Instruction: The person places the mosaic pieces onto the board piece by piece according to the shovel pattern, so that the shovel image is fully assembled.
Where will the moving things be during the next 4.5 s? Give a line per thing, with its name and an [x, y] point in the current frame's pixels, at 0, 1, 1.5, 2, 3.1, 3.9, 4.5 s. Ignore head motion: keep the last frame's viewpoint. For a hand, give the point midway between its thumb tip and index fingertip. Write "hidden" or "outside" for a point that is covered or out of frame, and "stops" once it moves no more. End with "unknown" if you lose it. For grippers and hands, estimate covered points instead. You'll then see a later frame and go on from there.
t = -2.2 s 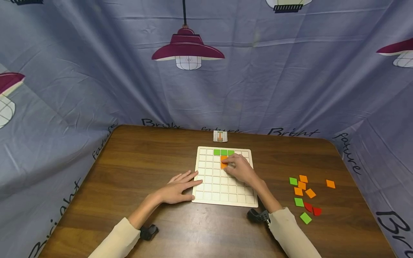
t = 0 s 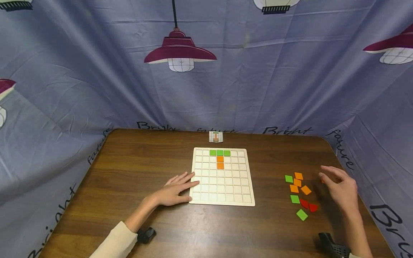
orange square tile: hidden [324, 180] [324, 180] [303, 170] [234, 168] [221, 172] [220, 172]
right hand: [326, 171] [331, 182] [332, 181] [309, 171] [239, 169] [225, 173] [223, 173]

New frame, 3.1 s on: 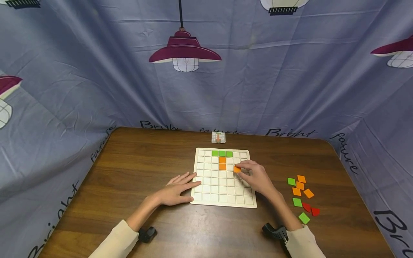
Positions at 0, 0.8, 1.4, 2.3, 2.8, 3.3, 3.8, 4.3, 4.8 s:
orange square tile: [237, 169] [223, 173] stops
right hand: [241, 170] [227, 174] [226, 174] [277, 167] [308, 174] [307, 177] [308, 177] stops

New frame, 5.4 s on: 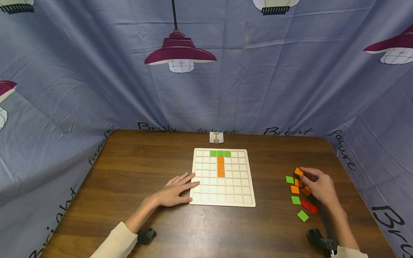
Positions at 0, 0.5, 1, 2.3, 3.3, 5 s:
orange square tile: [299, 172] [264, 170] [231, 176] [221, 181] stops
right hand: [306, 173] [271, 171] [236, 177] [226, 181] [273, 175] [307, 186]

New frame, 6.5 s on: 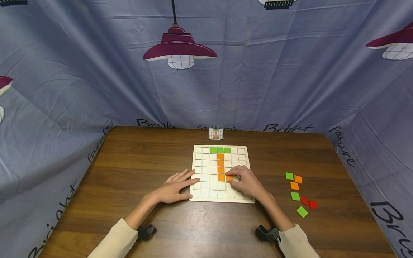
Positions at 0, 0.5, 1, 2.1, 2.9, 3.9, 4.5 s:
orange square tile: [298, 179] [298, 179] [298, 179] [298, 179] [299, 180] [272, 170] [247, 171]
right hand: [232, 179] [232, 178] [262, 172] [302, 179] [304, 180] [278, 171] [252, 172]

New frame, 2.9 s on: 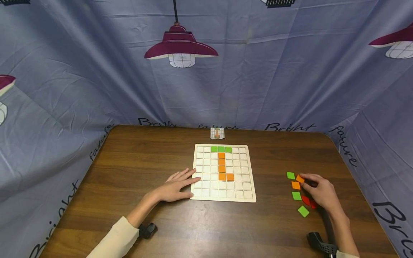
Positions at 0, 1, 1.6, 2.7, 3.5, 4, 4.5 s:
orange square tile: [300, 179] [273, 170] [248, 171] [216, 176] stops
right hand: [306, 180] [280, 170] [253, 171] [220, 176] [218, 177] [219, 175] [242, 174]

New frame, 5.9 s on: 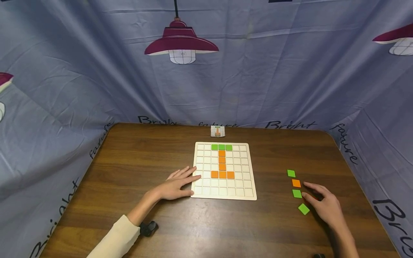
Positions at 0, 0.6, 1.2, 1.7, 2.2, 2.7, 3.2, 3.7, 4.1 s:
orange square tile: [296, 183] [296, 184] [299, 182] [299, 181] [291, 180] [256, 177] [229, 183] [223, 183] [222, 183]
right hand: [308, 188] [303, 185] [305, 182] [306, 182] [298, 181] [262, 179] [234, 183] [227, 183] [227, 183]

